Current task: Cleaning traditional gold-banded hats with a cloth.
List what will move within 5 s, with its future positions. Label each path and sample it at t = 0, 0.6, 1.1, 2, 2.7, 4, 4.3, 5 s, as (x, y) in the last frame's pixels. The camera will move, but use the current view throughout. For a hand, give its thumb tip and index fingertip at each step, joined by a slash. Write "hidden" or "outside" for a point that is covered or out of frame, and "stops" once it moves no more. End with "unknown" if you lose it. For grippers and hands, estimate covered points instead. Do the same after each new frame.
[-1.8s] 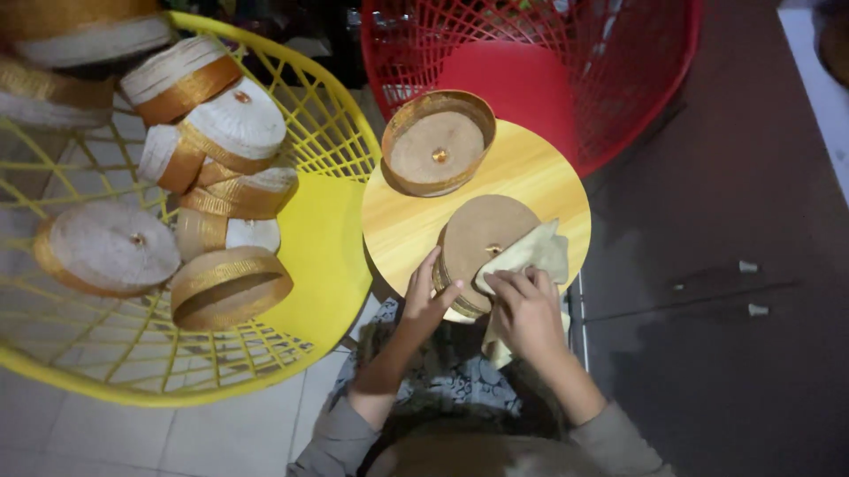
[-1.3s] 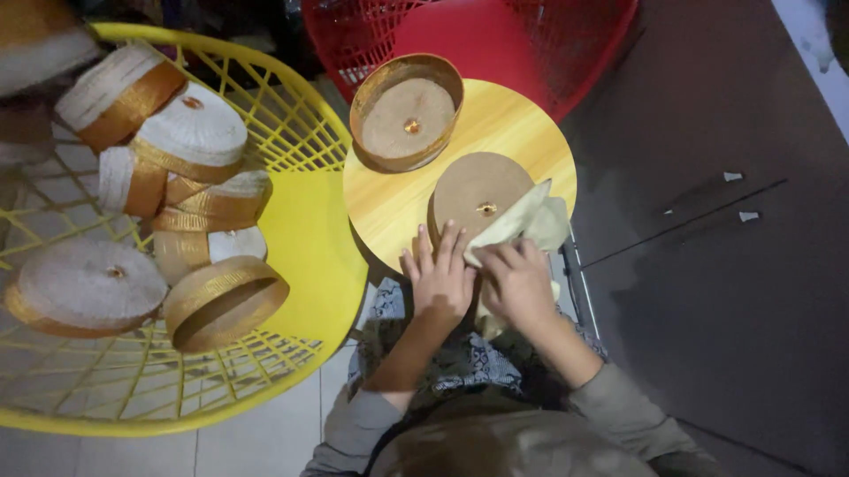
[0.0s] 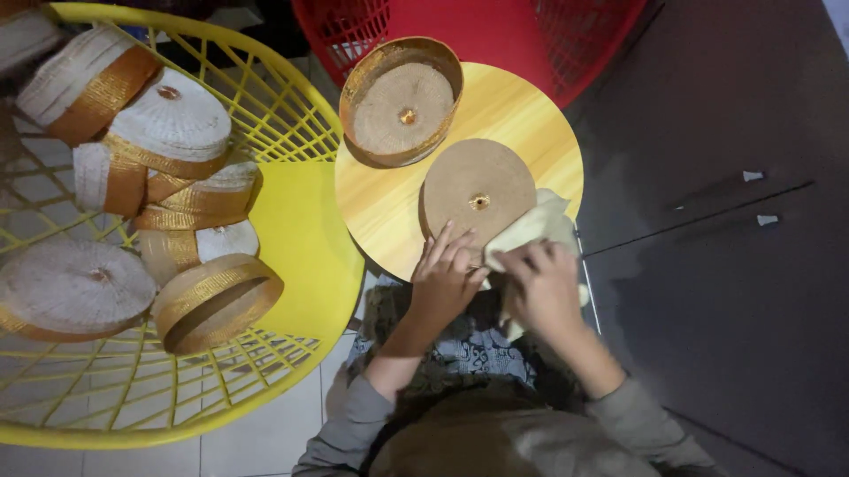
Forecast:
brown hat with gold band: (478, 204) (481, 206) (479, 207) (475, 208) (476, 205) (480, 210) (480, 211) (484, 220)
pale yellow cloth: (536, 238) (544, 234) (536, 242) (547, 223) (540, 232) (543, 226) (540, 221) (554, 212)
left hand: (482, 269)/(474, 252) (490, 271)/(475, 261) (476, 274)/(472, 258) (483, 274)/(472, 248) (485, 271)/(481, 245) (489, 276)/(475, 250) (490, 276)/(476, 249) (498, 280)/(478, 255)
right hand: (520, 280)/(498, 256) (534, 274)/(512, 243) (505, 305)/(488, 266) (530, 247)/(519, 226) (513, 281)/(495, 247) (518, 275)/(503, 248) (512, 257)/(502, 230) (539, 244)/(525, 220)

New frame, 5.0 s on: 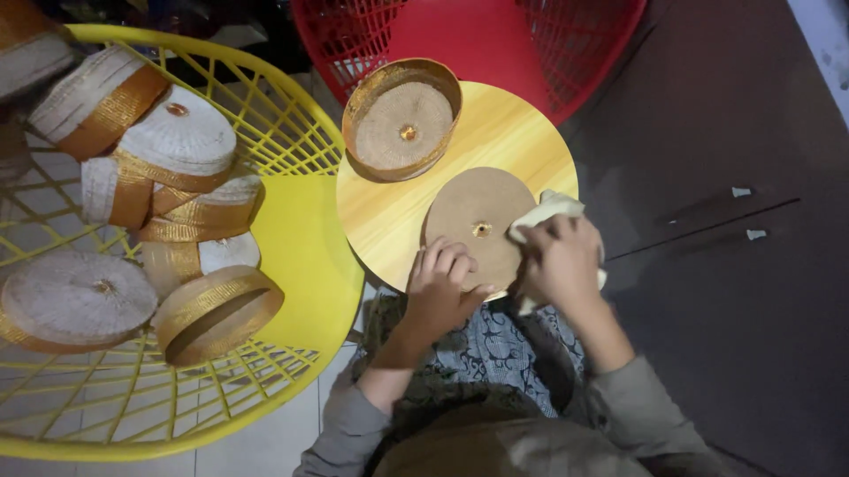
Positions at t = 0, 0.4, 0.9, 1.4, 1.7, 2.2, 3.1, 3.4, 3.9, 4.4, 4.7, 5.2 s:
brown hat with gold band: (480, 231) (479, 235) (467, 243) (459, 246) (467, 241) (461, 245) (464, 246) (467, 240) (464, 241) (467, 244) (480, 246) (489, 238)
pale yellow cloth: (549, 223) (547, 220) (541, 232) (538, 231) (549, 216) (535, 216) (547, 220) (554, 220) (545, 244) (557, 260) (563, 250) (571, 236)
left hand: (495, 291)/(474, 266) (494, 286)/(477, 266) (495, 289)/(495, 268) (483, 298)/(493, 273) (474, 299)/(493, 276) (483, 299)/(493, 279) (475, 311)/(495, 285) (451, 304)/(474, 280) (449, 294)/(462, 276) (451, 297)/(470, 280) (478, 307)/(484, 271) (517, 291)/(479, 234)
right hand: (535, 254)/(520, 231) (539, 249)/(522, 225) (515, 277)/(500, 250) (506, 280)/(494, 253) (536, 258)/(522, 225) (517, 244)/(504, 224) (526, 251)/(517, 234) (546, 262)/(531, 239) (511, 297)/(496, 264) (533, 285)/(527, 250) (554, 270)/(555, 242) (553, 277)/(539, 248)

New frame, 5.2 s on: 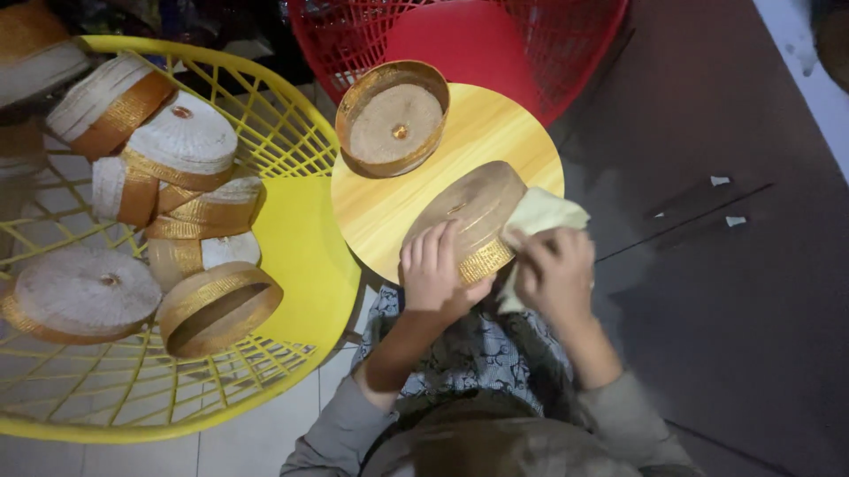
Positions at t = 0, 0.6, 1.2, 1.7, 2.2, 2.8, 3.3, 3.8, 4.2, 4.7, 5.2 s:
brown hat with gold band: (466, 223) (489, 215) (490, 212) (462, 229) (439, 239) (430, 248) (448, 228) (446, 234) (441, 249) (443, 220) (468, 225)
pale yellow cloth: (544, 220) (552, 208) (542, 202) (538, 213) (521, 221) (508, 228) (533, 225) (522, 223) (497, 237) (547, 205) (523, 217)
left hand: (493, 274)/(455, 218) (495, 262)/(459, 205) (501, 249)/(452, 191) (492, 257)/(433, 192) (460, 278)/(411, 208) (470, 274)/(429, 203) (463, 258)/(417, 213) (460, 268)/(439, 218) (472, 283)/(441, 211) (464, 278)/(457, 221) (463, 297)/(470, 245)
right hand: (528, 261)/(513, 231) (545, 239)/(530, 211) (548, 259)/(523, 234) (521, 254)/(503, 227) (505, 256)/(489, 229) (494, 262)/(480, 234) (528, 241)/(517, 211) (515, 250)/(502, 221) (484, 277)/(465, 252) (545, 232)/(536, 205) (498, 248)/(486, 228)

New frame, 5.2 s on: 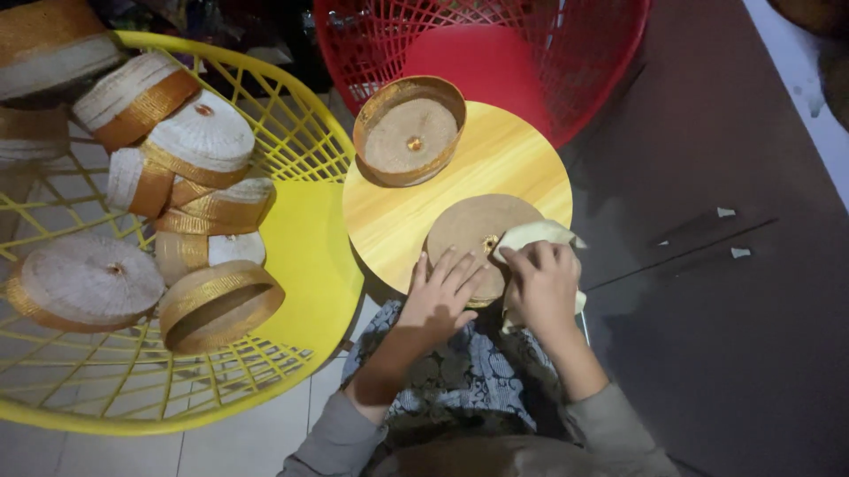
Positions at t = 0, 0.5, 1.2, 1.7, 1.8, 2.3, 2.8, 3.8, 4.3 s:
brown hat with gold band: (483, 248) (445, 254) (425, 248) stops
white hat with orange-gold band: (409, 131) (409, 131) (409, 131) (420, 143) (432, 137) (435, 159) (419, 198) (414, 190) (445, 196)
pale yellow cloth: (536, 244) (495, 229) (497, 273) (492, 285) (492, 285) (492, 285) (479, 253) (482, 246) (499, 224)
left hand: (474, 317)/(484, 266) (460, 275)/(447, 230) (408, 214)/(410, 184) (413, 208)/(421, 189) (426, 210)/(434, 192) (440, 240)/(449, 220) (429, 261)/(436, 253) (431, 263)/(445, 232) (469, 259)/(465, 212)
right hand: (513, 272)/(503, 252) (468, 266)/(458, 234) (449, 235)/(448, 200) (444, 222)/(443, 183) (444, 227)/(441, 184) (475, 241)/(471, 216) (484, 242)/(495, 196) (482, 235)/(485, 209) (503, 245)/(492, 209)

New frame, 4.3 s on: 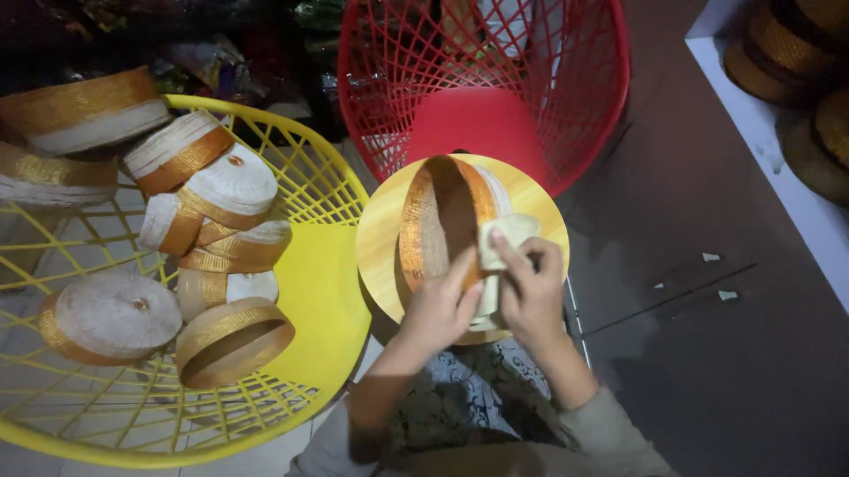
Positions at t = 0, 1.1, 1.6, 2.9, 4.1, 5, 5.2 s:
white hat with orange-gold band: (454, 225) (466, 236) (465, 243) (471, 244) (475, 320) (474, 305) (495, 316)
pale yellow cloth: (504, 254) (521, 251) (514, 272) (548, 253) (520, 292) (514, 292) (550, 289)
left hand: (476, 285)/(472, 241) (484, 303)/(484, 254) (481, 299)/(484, 243) (489, 324)/(498, 287) (474, 339)/(484, 298) (479, 315)/(489, 283) (484, 334)/(495, 308)
right hand: (508, 272)/(497, 237) (522, 294)/(499, 260) (517, 309)/(500, 276) (550, 282)/(543, 246) (526, 306)/(507, 277) (520, 327)/(493, 296) (559, 306)/(535, 273)

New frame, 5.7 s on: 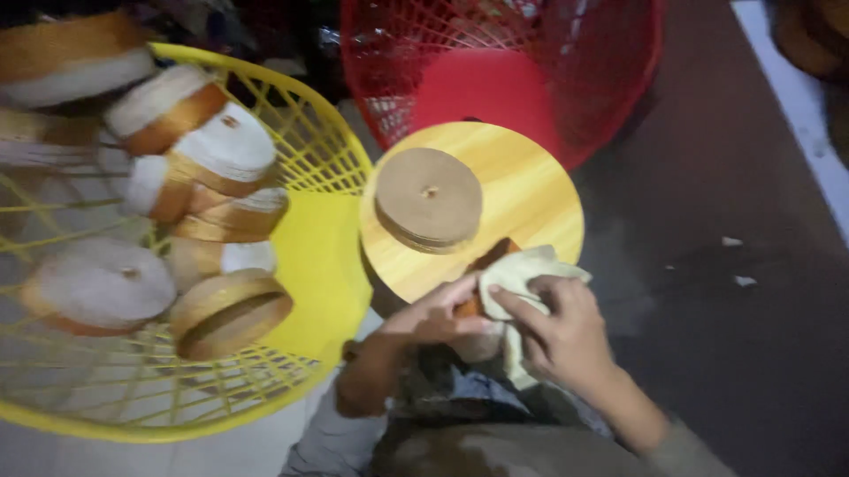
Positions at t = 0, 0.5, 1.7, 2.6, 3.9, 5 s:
white hat with orange-gold band: (483, 299) (503, 270) (480, 272) (481, 293) (461, 321) (456, 349)
pale yellow cloth: (523, 284) (547, 268) (515, 267) (521, 311) (505, 329) (501, 357)
left hand: (492, 325)/(506, 278) (493, 306)/(504, 265) (478, 288)/(482, 259) (470, 320)/(474, 293) (451, 348)/(449, 310) (460, 402)/(472, 355)
right hand: (525, 320)/(497, 290) (557, 297)/(537, 265) (523, 299)/(496, 271) (516, 344)/(500, 311) (510, 358)/(490, 331) (511, 383)/(490, 356)

